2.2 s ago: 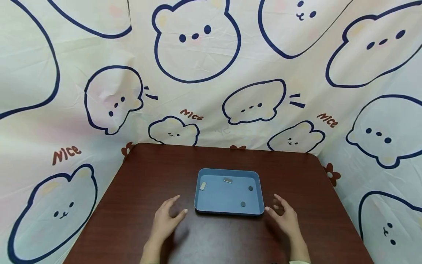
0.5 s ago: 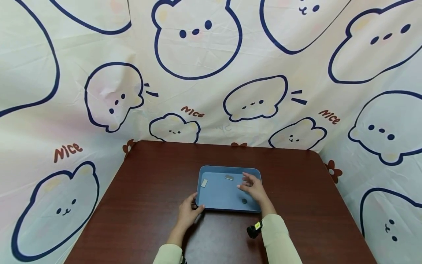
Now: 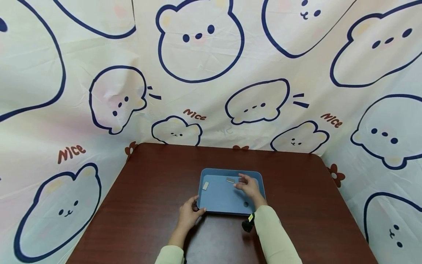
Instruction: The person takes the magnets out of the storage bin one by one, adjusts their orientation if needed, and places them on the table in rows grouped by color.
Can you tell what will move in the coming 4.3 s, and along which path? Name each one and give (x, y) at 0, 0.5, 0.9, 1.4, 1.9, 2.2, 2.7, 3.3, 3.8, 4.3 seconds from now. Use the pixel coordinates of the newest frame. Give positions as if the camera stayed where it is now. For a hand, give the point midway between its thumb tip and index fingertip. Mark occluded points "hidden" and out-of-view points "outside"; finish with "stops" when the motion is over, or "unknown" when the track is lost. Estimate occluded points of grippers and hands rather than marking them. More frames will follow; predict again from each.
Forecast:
silver rectangular magnet: (230, 180) (230, 181) (230, 181) (231, 182) (231, 183) (230, 184) (230, 181) (239, 182) (256, 183) (268, 183)
right hand: (232, 180) (230, 180) (228, 181) (227, 182) (229, 186) (228, 185) (228, 183) (237, 184) (254, 185) (266, 185)

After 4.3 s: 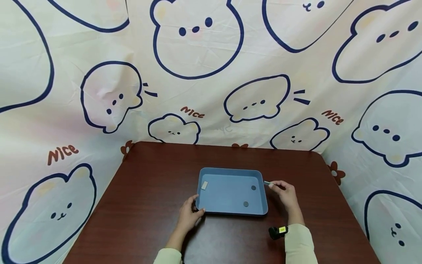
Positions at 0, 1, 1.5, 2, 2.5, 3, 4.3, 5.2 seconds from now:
right hand: (266, 184) (273, 184) (272, 186) (272, 184) (272, 182) (267, 181) (227, 183) (209, 181)

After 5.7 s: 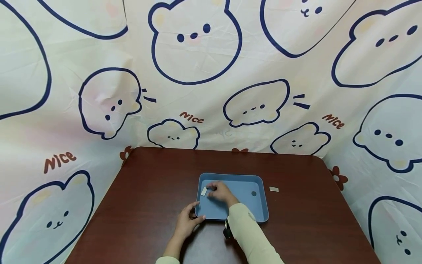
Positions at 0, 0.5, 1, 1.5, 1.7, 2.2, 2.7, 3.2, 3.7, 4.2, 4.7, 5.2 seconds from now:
silver rectangular magnet: (204, 191) (204, 194) (202, 198) (203, 201) (203, 200) (207, 198) (209, 193) (214, 190) (229, 190) (245, 187) (262, 189) (272, 191)
right hand: (202, 190) (201, 193) (199, 196) (200, 198) (200, 198) (206, 199) (207, 192) (212, 191) (227, 192) (244, 188) (261, 191) (270, 194)

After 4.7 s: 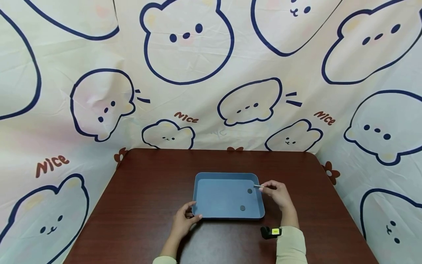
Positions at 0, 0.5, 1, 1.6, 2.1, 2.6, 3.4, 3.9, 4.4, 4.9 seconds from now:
silver rectangular magnet: (258, 186) (267, 188) (278, 190) (290, 189) stops
right hand: (256, 188) (266, 191) (278, 192) (289, 190) (288, 190) (290, 191) (293, 189) (292, 188) (291, 186) (283, 187)

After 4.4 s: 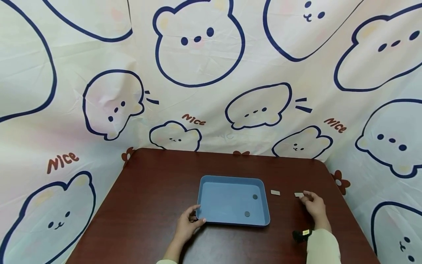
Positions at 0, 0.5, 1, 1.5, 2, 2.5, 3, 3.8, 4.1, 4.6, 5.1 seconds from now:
dark gray round magnet: (255, 197) (255, 197) (255, 197) (255, 197) (255, 197) hidden hidden (242, 193) stops
right hand: (299, 193) (290, 194) (277, 193) (267, 191) (256, 191) (246, 190) (241, 187) (239, 191) (238, 192) stops

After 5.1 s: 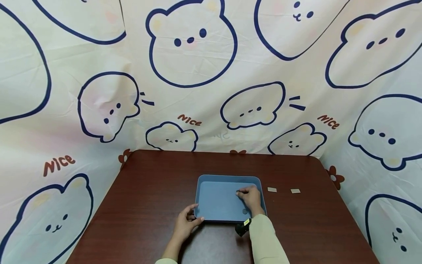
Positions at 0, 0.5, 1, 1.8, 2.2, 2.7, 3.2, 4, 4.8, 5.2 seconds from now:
dark gray round magnet: (238, 192) (236, 191) (238, 192) (256, 194) (265, 197) (271, 201) (274, 203) (275, 204) (275, 205) hidden
right hand: (233, 192) (231, 193) (232, 193) (251, 195) (261, 197) (268, 201) (271, 203) stops

